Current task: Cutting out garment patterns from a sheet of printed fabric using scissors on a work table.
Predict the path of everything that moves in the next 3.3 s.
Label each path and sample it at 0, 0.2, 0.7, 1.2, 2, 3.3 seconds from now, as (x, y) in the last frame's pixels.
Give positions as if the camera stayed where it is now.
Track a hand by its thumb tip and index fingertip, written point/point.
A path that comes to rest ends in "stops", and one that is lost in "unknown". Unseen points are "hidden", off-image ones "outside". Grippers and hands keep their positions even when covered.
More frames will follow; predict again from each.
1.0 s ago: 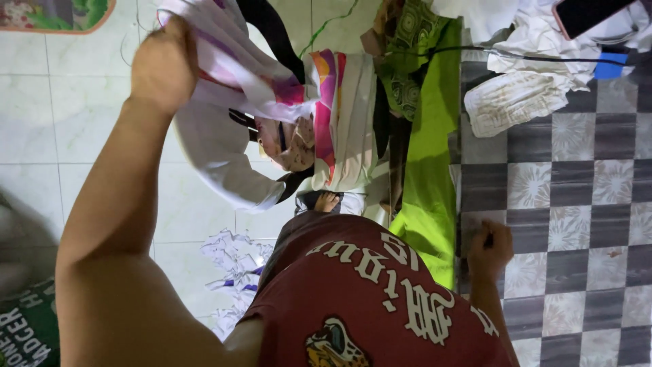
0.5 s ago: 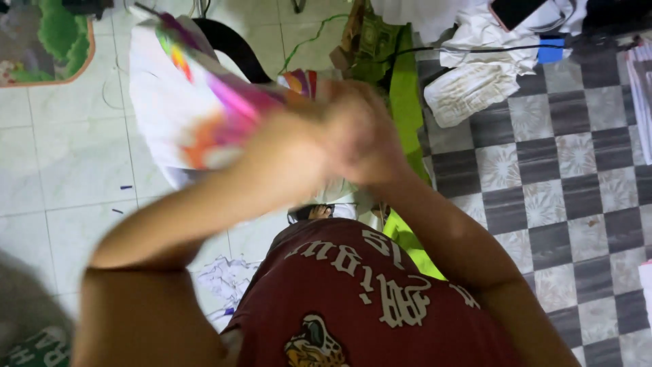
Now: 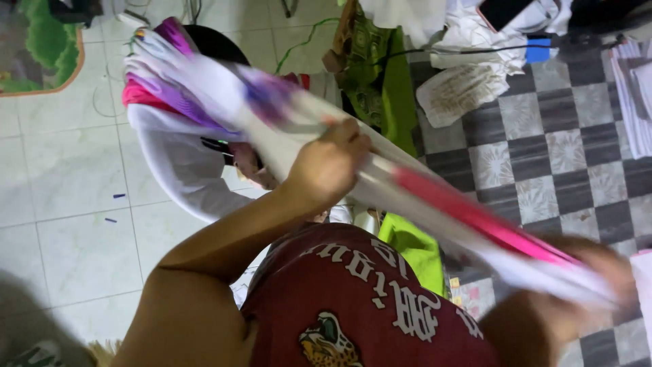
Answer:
white fabric piece with pink, purple and orange print: (428, 199) (502, 276) outside outside (468, 280) (479, 270)
smartphone in a pink case: (504, 11) hidden hidden hidden outside outside
left hand: (361, 162)/(365, 151) (382, 171)/(392, 154) (533, 313)/(556, 306) outside (531, 9)/outside (500, 17)/outside
right hand: (436, 222)/(433, 196) (444, 241)/(452, 210) outside outside (478, 288)/(475, 285) (490, 271)/(484, 266)

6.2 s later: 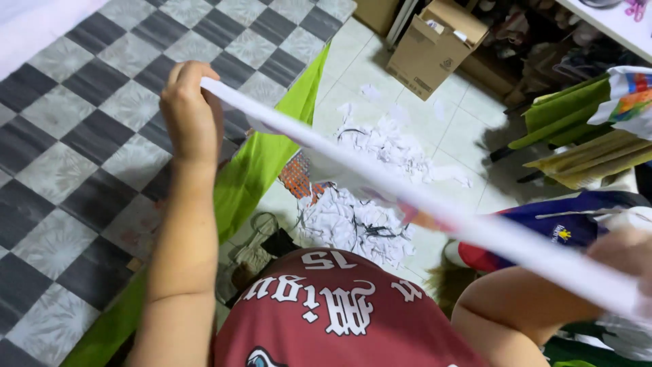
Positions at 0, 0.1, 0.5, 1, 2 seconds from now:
white fabric piece with pink, purple and orange print: (407, 199) (393, 210) (363, 210) (372, 184) (462, 163)
left hand: (205, 84)/(216, 77) (231, 72)/(237, 83) (378, 172)/(358, 184) (367, 166)/(350, 177) (354, 102)/(385, 112)
right hand: (644, 259)/(630, 258) (634, 331)/(617, 322) (409, 166)/(414, 159) (417, 147)/(436, 111) (601, 116)/(617, 116)

